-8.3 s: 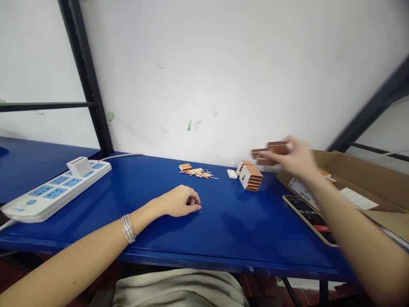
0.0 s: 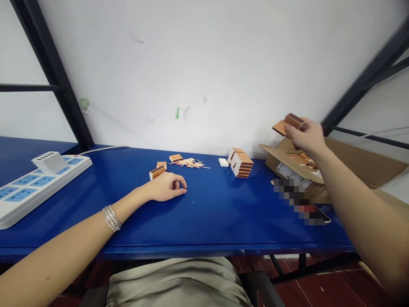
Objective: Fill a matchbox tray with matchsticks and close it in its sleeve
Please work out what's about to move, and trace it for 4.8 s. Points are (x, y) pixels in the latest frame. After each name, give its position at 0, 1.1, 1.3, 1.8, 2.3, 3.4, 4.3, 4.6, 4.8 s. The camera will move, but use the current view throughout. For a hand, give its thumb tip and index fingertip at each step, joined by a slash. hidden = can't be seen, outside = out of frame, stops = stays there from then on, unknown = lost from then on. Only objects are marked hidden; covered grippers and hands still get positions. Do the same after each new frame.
handful of orange matchboxes: (289, 125) (123, 168) stops
left hand: (188, 192)/(186, 191) (183, 188)/(182, 183) (176, 178)/(175, 168) (162, 167)/(158, 161) (161, 165)/(162, 158) (178, 160)/(180, 162) (175, 170)/(180, 158) (177, 166)/(184, 163) (177, 165)/(181, 171)
right hand: (283, 128)/(285, 123) (170, 147)/(169, 153) (189, 157)/(188, 158) (204, 159)/(204, 159) (198, 160)/(198, 159) (173, 173)/(174, 160) (178, 169)/(179, 160) stops

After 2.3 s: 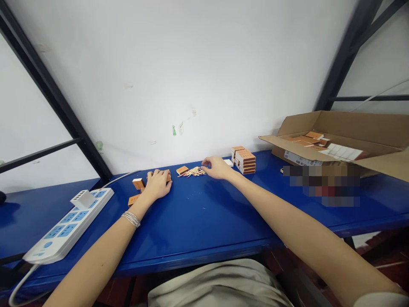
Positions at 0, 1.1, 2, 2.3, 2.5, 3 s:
left hand: (170, 181)/(170, 174) (181, 173)/(185, 174) (182, 182)/(185, 170) (182, 179)/(189, 174) (182, 178)/(187, 182) (179, 173)/(178, 173)
right hand: (202, 168)/(202, 167) (180, 186)/(178, 174) (184, 181)/(183, 173) (183, 177)/(184, 174) (185, 179)/(185, 173) (187, 176)/(192, 175)

